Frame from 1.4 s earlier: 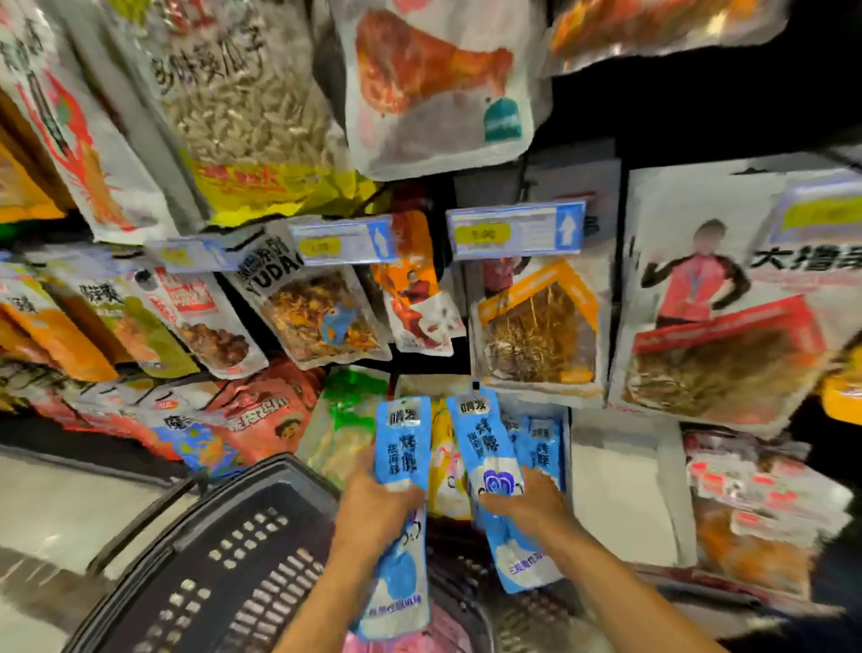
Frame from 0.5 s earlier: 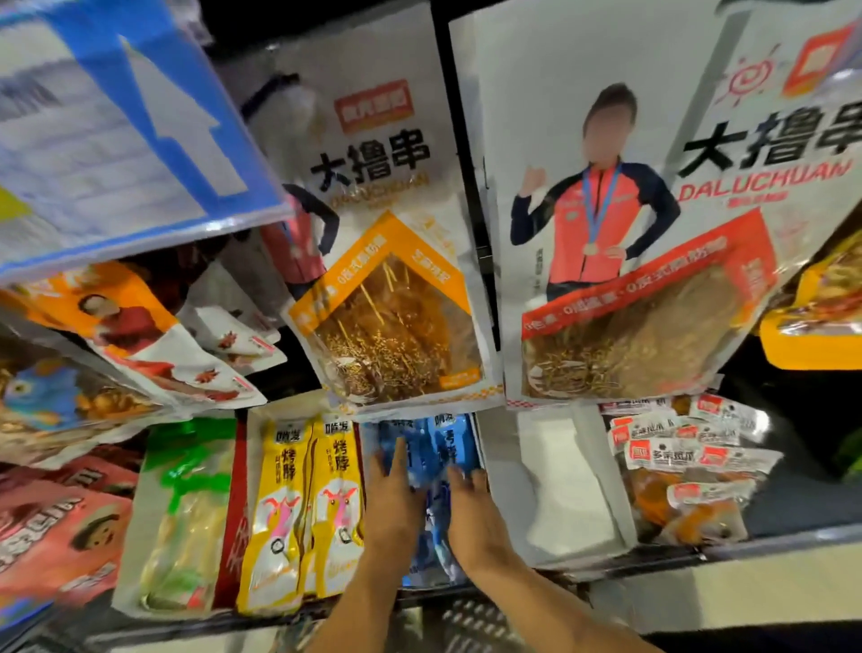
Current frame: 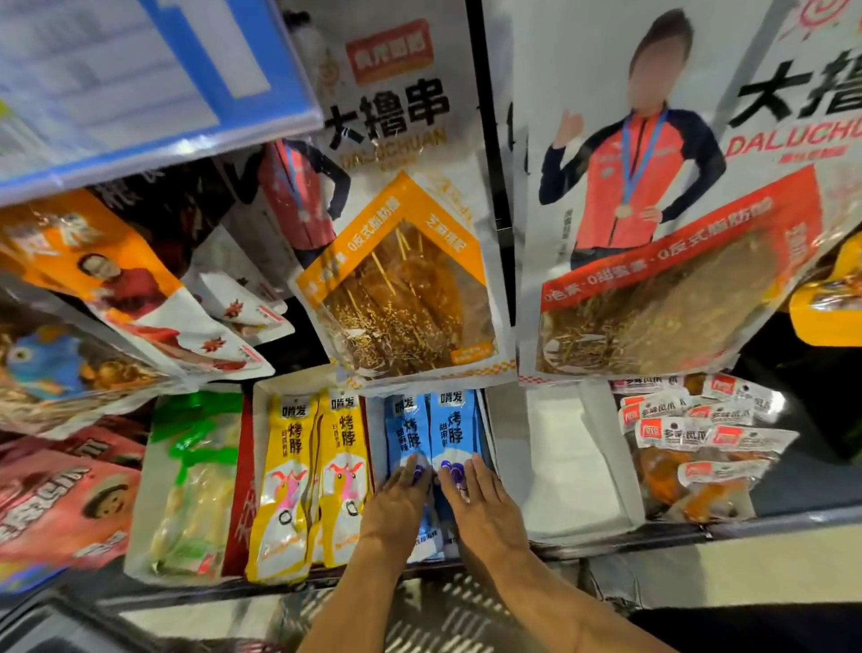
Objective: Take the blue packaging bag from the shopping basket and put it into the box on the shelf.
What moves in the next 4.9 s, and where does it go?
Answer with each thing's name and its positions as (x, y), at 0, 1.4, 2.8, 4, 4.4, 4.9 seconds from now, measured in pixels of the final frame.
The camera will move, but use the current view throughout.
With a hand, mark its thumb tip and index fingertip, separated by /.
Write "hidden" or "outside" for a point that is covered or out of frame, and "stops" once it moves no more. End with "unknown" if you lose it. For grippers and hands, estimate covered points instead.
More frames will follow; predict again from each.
blue snack packet: (461, 471) (460, 447) stops
left hand: (408, 494)/(430, 450) outside outside outside outside outside
right hand: (460, 560)/(450, 489) outside outside outside outside outside

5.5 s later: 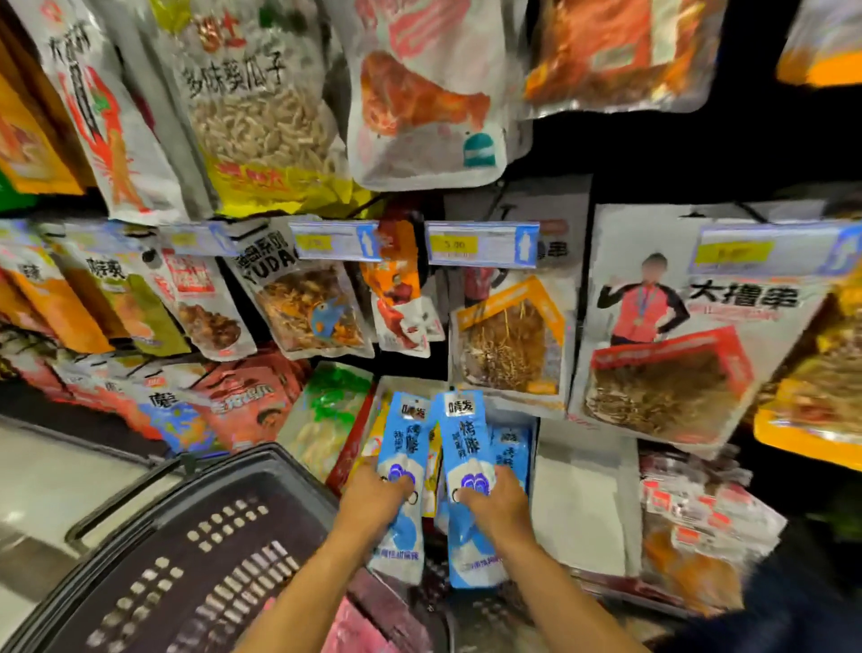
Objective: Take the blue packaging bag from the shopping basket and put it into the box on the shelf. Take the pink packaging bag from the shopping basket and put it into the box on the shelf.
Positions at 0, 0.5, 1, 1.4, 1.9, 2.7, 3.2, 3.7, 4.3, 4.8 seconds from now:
blue snack packet: (401, 485) (463, 475) stops
blue snack packet: (470, 487) (505, 494) (505, 490) (504, 492) (506, 484) stops
left hand: (411, 481)/(403, 477) (465, 471)/(453, 473) (464, 481)/(469, 442) (455, 485)/(464, 451) (455, 450)/(452, 426) outside/(202, 644) outside outside outside outside
right hand: (459, 496)/(480, 478) (501, 494)/(516, 479) (503, 493)/(507, 462) (509, 498)/(515, 464) (498, 469)/(500, 436) (300, 628)/(301, 600) outside/(301, 618) outside/(299, 619) (325, 633)/(328, 604) (312, 643)/(313, 619)

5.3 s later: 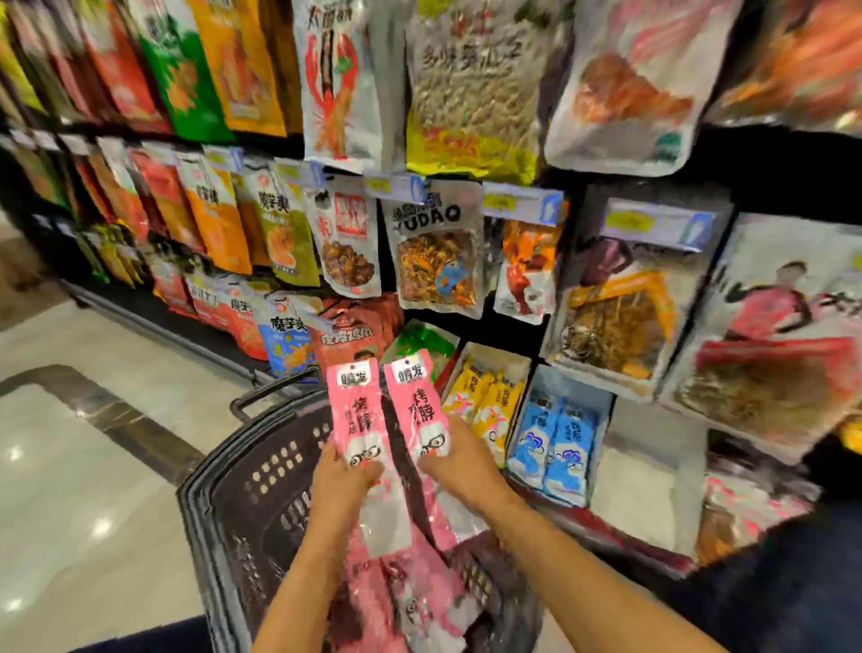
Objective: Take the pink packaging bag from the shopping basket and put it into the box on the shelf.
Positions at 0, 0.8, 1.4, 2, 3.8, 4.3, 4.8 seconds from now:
pink snack packet: (368, 458) (612, 474) (629, 474) (622, 481) stops
pink snack packet: (434, 447) (675, 511) (662, 493) (663, 500) stops
pink snack packet: hidden hidden hidden hidden hidden (400, 570) (395, 545)
left hand: (381, 471)/(370, 441) (618, 479)/(610, 467) (641, 484)/(627, 465) (618, 501)/(630, 480) unknown
right hand: (422, 461)/(426, 431) (665, 513)/(677, 494) (645, 483)/(667, 478) (658, 518)/(677, 493) (433, 531)/(421, 501) (429, 544)/(416, 504) (427, 507)/(427, 503)

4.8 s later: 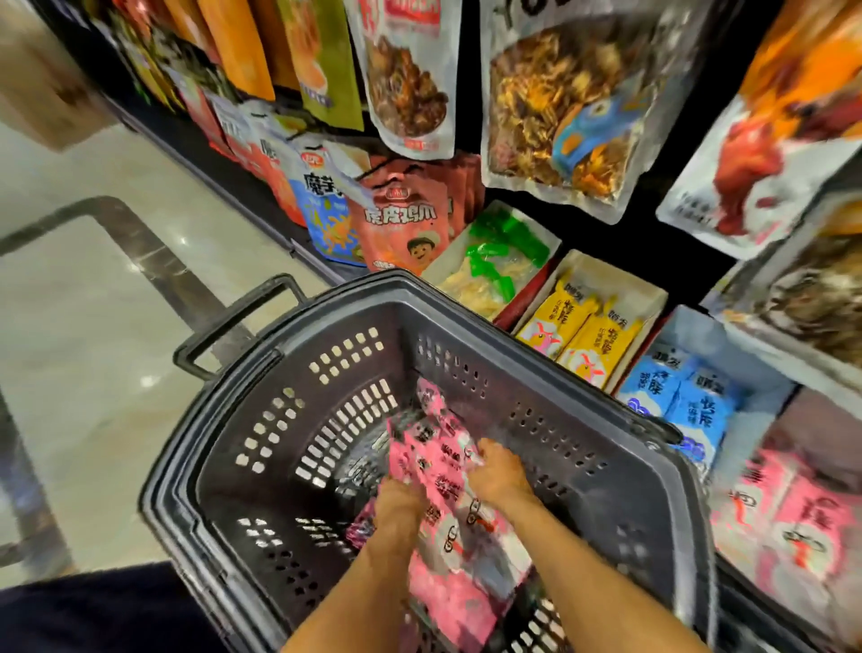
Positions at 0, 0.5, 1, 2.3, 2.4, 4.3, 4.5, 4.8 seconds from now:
pink snack packet: (423, 501) (433, 462) (858, 603) (771, 498) (768, 496) (755, 499) stops
pink snack packet: (471, 478) (537, 443) (839, 577) (797, 538) (795, 537) (803, 526) stops
left hand: (421, 490)/(415, 489) (442, 473)/(444, 452) (858, 634)/(842, 567) (761, 509)/(780, 470) (754, 514)/(774, 480) unknown
right hand: (469, 468)/(470, 459) (528, 482)/(535, 466) outside (822, 560)/(835, 531) (820, 560)/(835, 524) (495, 504)/(495, 479) (487, 491)/(482, 470) (483, 490)/(486, 471)

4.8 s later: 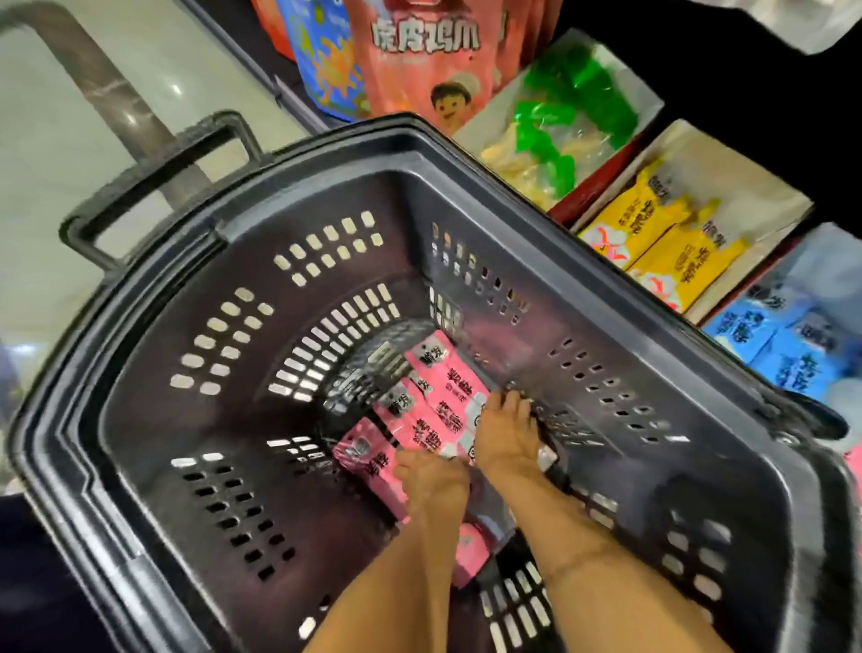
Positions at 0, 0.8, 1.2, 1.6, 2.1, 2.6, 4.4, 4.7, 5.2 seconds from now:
pink snack packet: (435, 451) (411, 412) (473, 368) outside outside (853, 490) (847, 483) stops
pink snack packet: (474, 408) (481, 424) (649, 425) outside outside outside stops
pink snack packet: hidden (412, 552) (412, 552) (412, 552) (412, 552) (412, 552) (412, 552) (404, 524) (394, 490)
pink snack packet: hidden hidden (474, 459) (474, 459) (474, 459) (474, 459) (474, 459) (474, 459) (462, 441)
left hand: (468, 452)/(415, 460) (419, 411)/(411, 414) (540, 418)/(488, 344) outside outside outside (419, 473)/(408, 453) unknown
right hand: (491, 424)/(497, 402) (471, 444)/(481, 411) (623, 468)/(648, 418) outside outside outside (523, 493)/(546, 433) (509, 483)/(520, 437) (464, 475)/(482, 419)

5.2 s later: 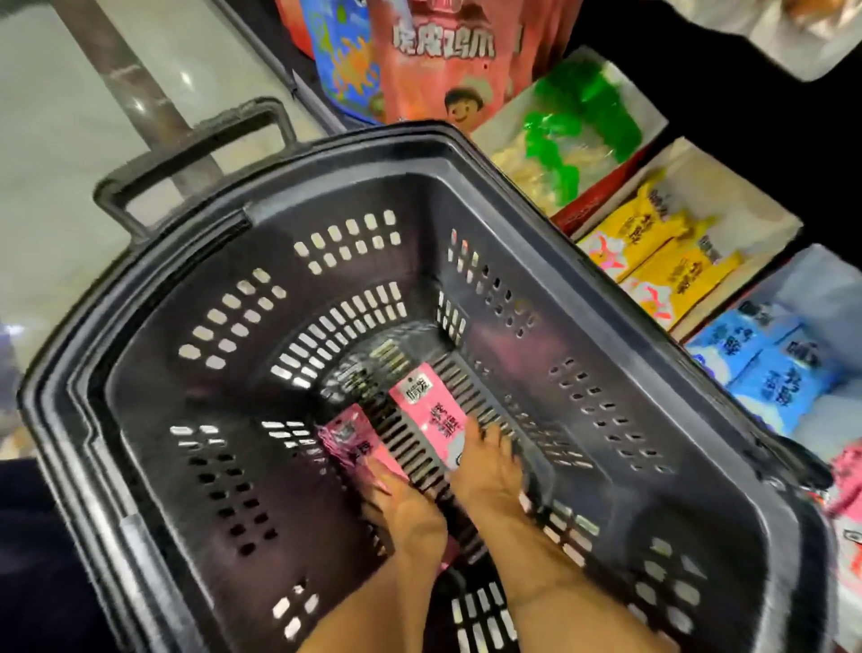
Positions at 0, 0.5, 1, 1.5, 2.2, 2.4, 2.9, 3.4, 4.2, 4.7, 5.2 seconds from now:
pink snack packet: (384, 482) (399, 476) (420, 454) (524, 477) outside outside (833, 506) (815, 481) outside (856, 506) (856, 506)
pink snack packet: (454, 438) (472, 442) (483, 435) (695, 519) outside outside outside outside outside outside outside
left hand: (426, 493)/(358, 466) (434, 472)/(366, 455) (426, 430)/(421, 432) (555, 473)/(544, 427) outside outside (861, 512)/outside (794, 512)/outside (830, 490)/outside (646, 451)/(672, 410) (644, 453)/(677, 418)
right hand: (454, 471)/(475, 417) (485, 464)/(498, 438) (480, 444)/(503, 418) (664, 534)/(715, 493) outside outside outside outside outside (747, 494)/(743, 440) (750, 503)/(758, 441)

